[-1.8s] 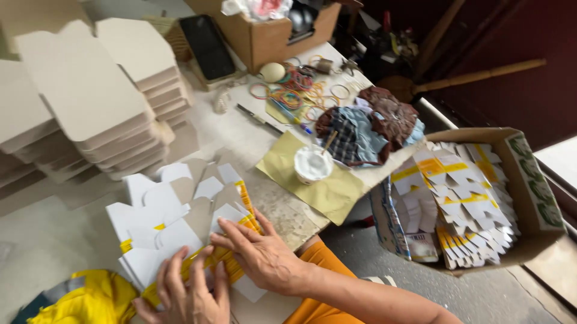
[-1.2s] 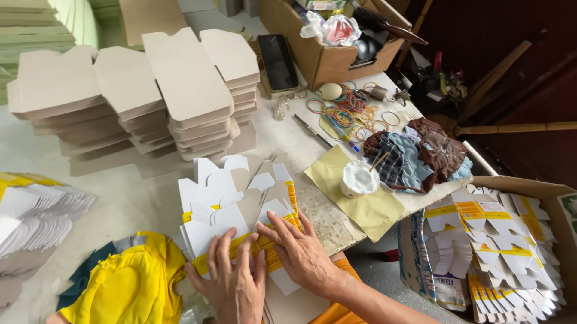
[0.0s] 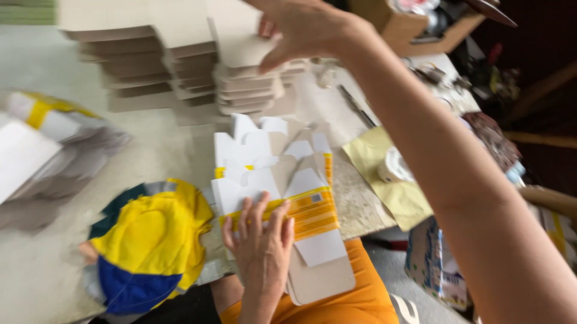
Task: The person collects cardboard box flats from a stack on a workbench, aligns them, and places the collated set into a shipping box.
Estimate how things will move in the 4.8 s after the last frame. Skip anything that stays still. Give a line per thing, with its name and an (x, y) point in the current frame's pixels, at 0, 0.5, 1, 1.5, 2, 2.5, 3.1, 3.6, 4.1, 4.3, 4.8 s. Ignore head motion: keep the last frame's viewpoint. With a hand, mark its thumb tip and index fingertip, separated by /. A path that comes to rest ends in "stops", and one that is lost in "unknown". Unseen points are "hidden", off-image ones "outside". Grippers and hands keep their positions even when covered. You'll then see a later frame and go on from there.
die-cut cardboard box flat with yellow print: (221, 22) (212, 29) (263, 178) (249, 217) (281, 218) (298, 210) (295, 212) (283, 207) (273, 203) (269, 202) (288, 217)
left hand: (290, 221)/(283, 204) (290, 223)/(284, 207) (289, 222)/(273, 221) (262, 234)/(246, 226) (248, 260)/(210, 218) (278, 245)/(258, 211) (280, 240)/(275, 207) unknown
right hand: (266, 73)/outside (266, 48)/(261, 39) (317, 233)/(316, 191) (303, 221)/(304, 175) (290, 228)/(300, 178) (296, 224)/(307, 170) (344, 215)/(354, 170) (469, 229)/(511, 221) (499, 208)/(509, 189) (480, 193)/(455, 177) (432, 179)/(420, 154)

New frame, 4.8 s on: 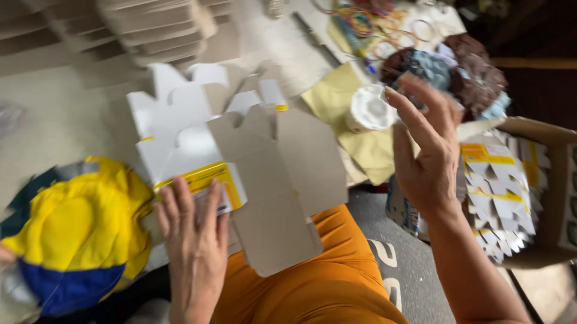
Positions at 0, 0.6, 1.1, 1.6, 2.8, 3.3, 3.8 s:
die-cut cardboard box flat with yellow print: (248, 180) (241, 181) (241, 180) (241, 181) (229, 183) (237, 190) (233, 183)
left hand: (224, 216)/(209, 183) (231, 212)/(213, 181) (233, 212)/(214, 180) (233, 213)/(212, 180) (233, 219)/(223, 180) (234, 215)/(231, 186) (231, 214)/(228, 184)
right hand: (394, 132)/(379, 102) (255, 175)/(232, 166) (258, 172)/(231, 165) (269, 176)/(234, 166) (252, 191)/(228, 155) unknown

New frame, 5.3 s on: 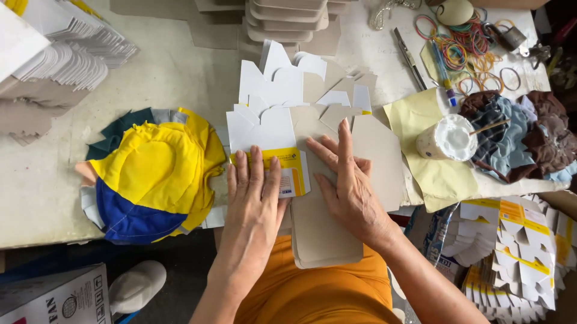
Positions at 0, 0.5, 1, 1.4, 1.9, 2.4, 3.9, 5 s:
stack of folded white and yellow box flats: (302, 90) (302, 90) (302, 90) (302, 90) (302, 90) (302, 90) (303, 154) (322, 117)
die-cut cardboard box flat with yellow print: (308, 171) (308, 167) (310, 165) (310, 164) (313, 173) (313, 170) (306, 139) hidden
left hand: (288, 199)/(273, 156) (288, 196)/(270, 155) (288, 195)/(268, 153) (287, 193)/(267, 153) (287, 197)/(268, 158) (287, 198)/(281, 166) (261, 111)/(215, 75) (325, 159)/(243, 67)
right hand: (319, 176)/(345, 122) (320, 167)/(307, 147) (332, 184)/(309, 170) (337, 203)/(308, 186) (341, 185)/(328, 151) (413, 175)/(475, 117) (329, 138)/(384, 95) (362, 134)/(370, 91)

